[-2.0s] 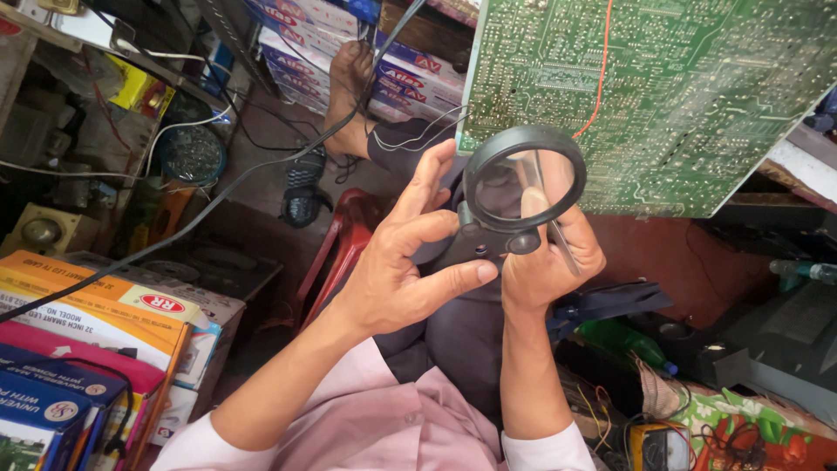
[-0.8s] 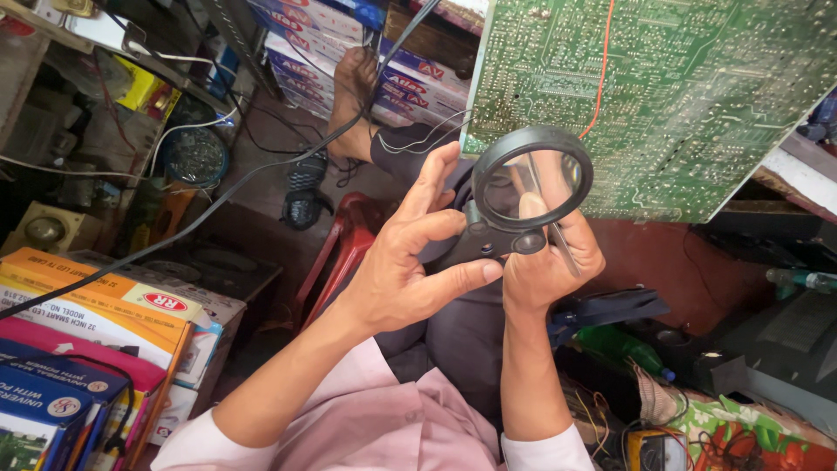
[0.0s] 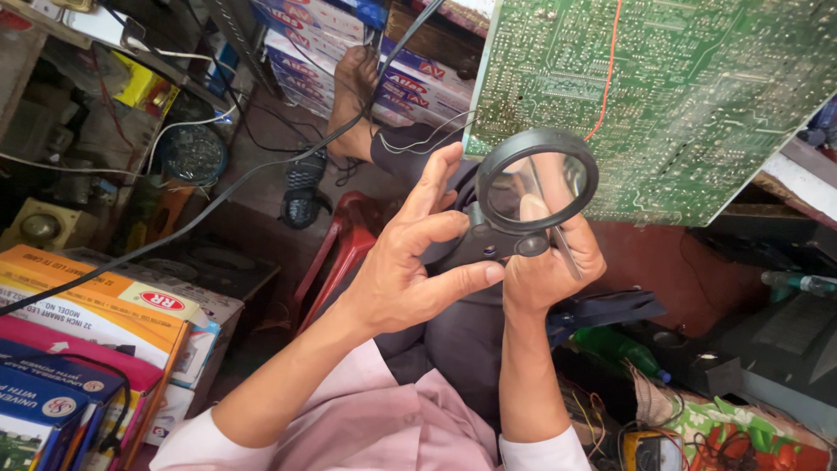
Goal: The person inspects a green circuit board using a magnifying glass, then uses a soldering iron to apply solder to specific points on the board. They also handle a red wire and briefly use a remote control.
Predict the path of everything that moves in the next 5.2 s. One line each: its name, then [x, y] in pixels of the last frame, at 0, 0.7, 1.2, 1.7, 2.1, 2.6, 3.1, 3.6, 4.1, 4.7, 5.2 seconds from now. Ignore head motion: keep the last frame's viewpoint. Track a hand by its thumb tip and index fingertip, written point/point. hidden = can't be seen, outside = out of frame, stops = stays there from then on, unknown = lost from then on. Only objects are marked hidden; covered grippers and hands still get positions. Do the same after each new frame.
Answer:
black magnifying glass: [513, 222] [511, 224] [477, 213] [398, 17] outside outside outside stops
metal tweezers: [558, 235] [558, 237] [560, 245] [532, 239] [534, 249] [500, 290] [411, 192] outside outside stops
yellow soldering iron: hidden hidden hidden outside outside outside outside outside outside [639, 251] [618, 194]
left hand: [495, 281]/[481, 239] [495, 280]/[478, 238] [465, 266]/[455, 225] [398, 96]/[377, 101] outside outside outside outside [185, 18]/[164, 6] [492, 70]/[517, 16] outside
right hand: [530, 202]/[551, 164] [532, 199]/[551, 165] [536, 210]/[544, 196] [501, 213]/[509, 199] [497, 221]/[504, 205] [465, 267]/[468, 255] [385, 206]/[383, 153] outside [330, 18]/outside [643, 302]/[652, 240] [606, 216]/[629, 196]

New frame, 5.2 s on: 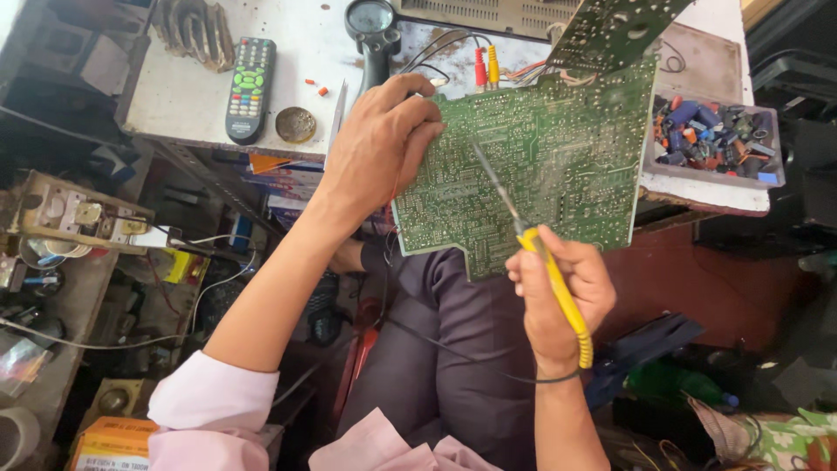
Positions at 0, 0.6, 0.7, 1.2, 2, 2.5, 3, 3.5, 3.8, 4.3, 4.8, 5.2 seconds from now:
black magnifying glass: [374, 46] [374, 46] [374, 46] [374, 46] [374, 46] [374, 46] [374, 46] [374, 46] [374, 46] [374, 46] [380, 44] [368, 24]
yellow soldering iron: [530, 238] [507, 221] [507, 220] [531, 229] [516, 224] [515, 219] [509, 221] [515, 226] [525, 232] [554, 248] [549, 267] [574, 278]
thin red wire: hidden hidden hidden hidden [415, 202] [414, 202] [415, 204] [418, 202] [418, 204] [419, 178] [420, 152] [420, 152]
left hand: [435, 130]/[433, 120] [438, 127]/[435, 119] [438, 127]/[435, 120] [433, 124]/[430, 117] [444, 128]/[438, 119] [445, 127]/[438, 120] [444, 129]/[437, 122] [444, 127]/[436, 120] [443, 126]/[437, 120] [417, 151]/[419, 128] [389, 60]/[361, 40] [378, 35]/[359, 24]
right hand: [532, 257]/[544, 237] [508, 235]/[519, 213] [507, 235]/[519, 213] [537, 244]/[544, 229] [523, 236]/[528, 218] [527, 230]/[526, 216] [520, 233]/[519, 220] [526, 237]/[526, 222] [537, 243]/[537, 228] [571, 260]/[568, 249] [568, 283]/[567, 267] [592, 293]/[591, 275]

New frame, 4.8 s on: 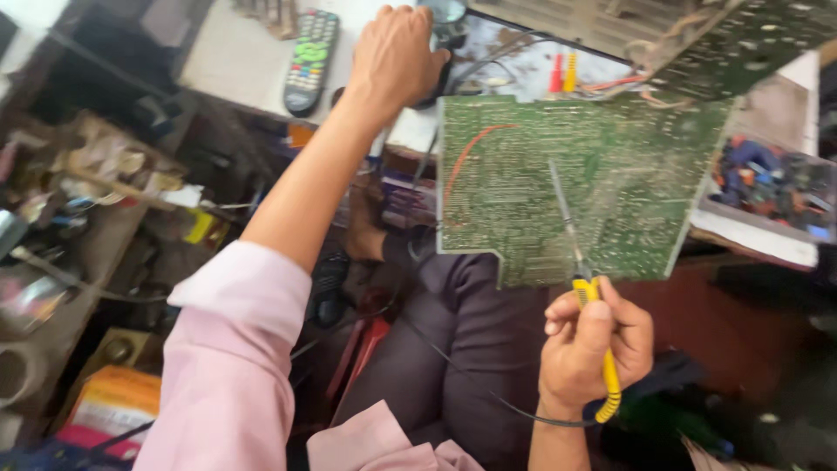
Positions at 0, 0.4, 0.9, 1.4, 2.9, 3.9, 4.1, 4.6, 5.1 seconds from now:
black magnifying glass: [442, 37] [434, 14] [445, 132] [456, 184] [521, 200] stops
yellow soldering iron: [585, 289] [608, 304] [598, 299] [594, 287] [583, 258] [580, 250] stops
left hand: [446, 54]/[422, 29] [441, 27]/[422, 13] [467, 178]/[419, 124] [476, 227]/[467, 202] [521, 244]/[506, 208] [525, 238]/[511, 207] stops
right hand: [601, 309]/[601, 291] [624, 323]/[625, 303] [615, 318]/[615, 299] [611, 309]/[612, 288] [597, 273]/[601, 255] [594, 265]/[598, 248] stops

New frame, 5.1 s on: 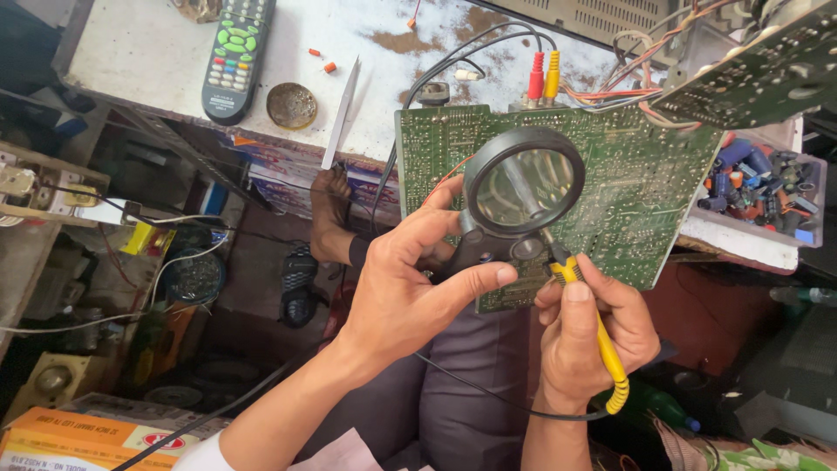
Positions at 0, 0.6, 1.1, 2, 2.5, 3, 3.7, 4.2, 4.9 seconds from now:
black magnifying glass: [505, 229] [513, 232] [514, 230] [529, 231] [532, 233] stops
yellow soldering iron: [565, 270] [572, 271] [576, 272] [585, 273] stops
left hand: [504, 273]/[488, 230] [513, 276]/[499, 228] [511, 274]/[498, 231] [524, 274]/[507, 233] [527, 274]/[494, 247] [526, 274]/[496, 243] [528, 276]/[496, 245] [530, 274]/[492, 249] [533, 270]/[495, 244]
right hand: [579, 286]/[584, 267] [587, 287]/[591, 268] [588, 287]/[594, 268] [599, 290]/[605, 271] [595, 283]/[598, 266] stops

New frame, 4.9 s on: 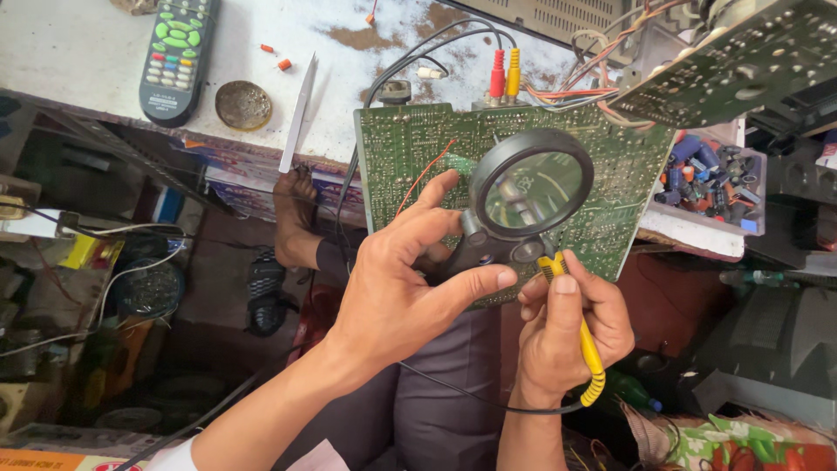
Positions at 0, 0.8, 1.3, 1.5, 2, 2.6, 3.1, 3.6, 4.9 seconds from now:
black magnifying glass: [507, 233] [392, 173] [294, 0] outside [294, 17] stops
yellow soldering iron: [553, 266] [575, 277] [575, 303] [571, 300] [515, 252] [513, 256] [526, 271] [514, 303] [539, 339]
thin red wire: [413, 184] [413, 184] [413, 184] [413, 184] hidden hidden hidden [450, 348] [404, 396]
left hand: [503, 271]/[464, 245] [406, 235]/[401, 204] [311, 14]/[259, 3] [318, 4]/outside [439, 188]/[423, 157] [436, 158]/[427, 145] [440, 160]/[429, 150] [455, 347]/[447, 341] [419, 290]/[412, 284]
right hand: [565, 279]/[566, 262] [592, 294]/[591, 274] [592, 320]/[596, 301] [588, 316]/[590, 299] [528, 265]/[529, 245] [526, 267]/[526, 249] [537, 285]/[542, 264] [480, 322]/[488, 312] [537, 377]/[543, 334]

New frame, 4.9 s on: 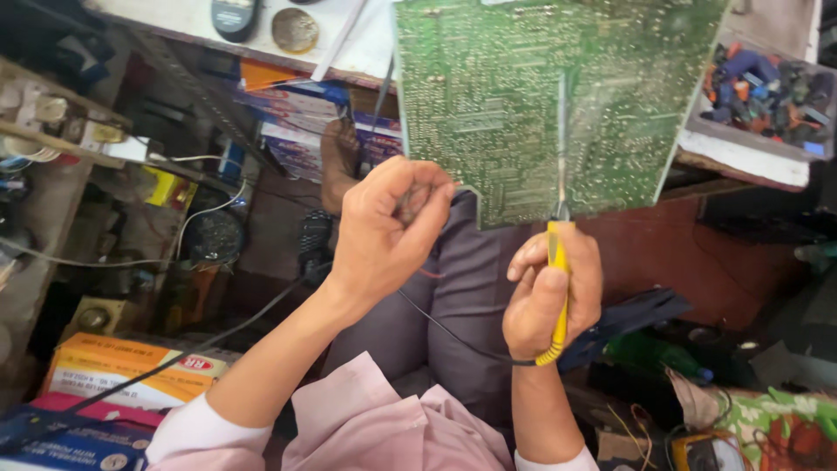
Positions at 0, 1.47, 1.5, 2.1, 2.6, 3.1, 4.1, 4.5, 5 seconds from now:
yellow soldering iron: [558, 235] [522, 256] [521, 254] [505, 234] [504, 236] [556, 239] [571, 188] [570, 188] [558, 176]
thin red wire: [429, 273] hidden hidden hidden hidden hidden [461, 140] [459, 140] [462, 133]
left hand: [447, 191]/[439, 184] [303, 58]/[297, 57] [291, 42]/[286, 42] [307, 20]/[317, 18] [309, 27]/[317, 20] outside [498, 38]/[484, 43] [492, 41]/[470, 49] [496, 38]/[475, 44]
right hand: [555, 270]/[563, 231] [534, 273]/[541, 250] [533, 272]/[541, 248] [519, 250]/[524, 227] [516, 253]/[523, 228] [570, 257]/[579, 234] [584, 204]/[589, 185] [580, 205]/[583, 187] [569, 191]/[572, 173]

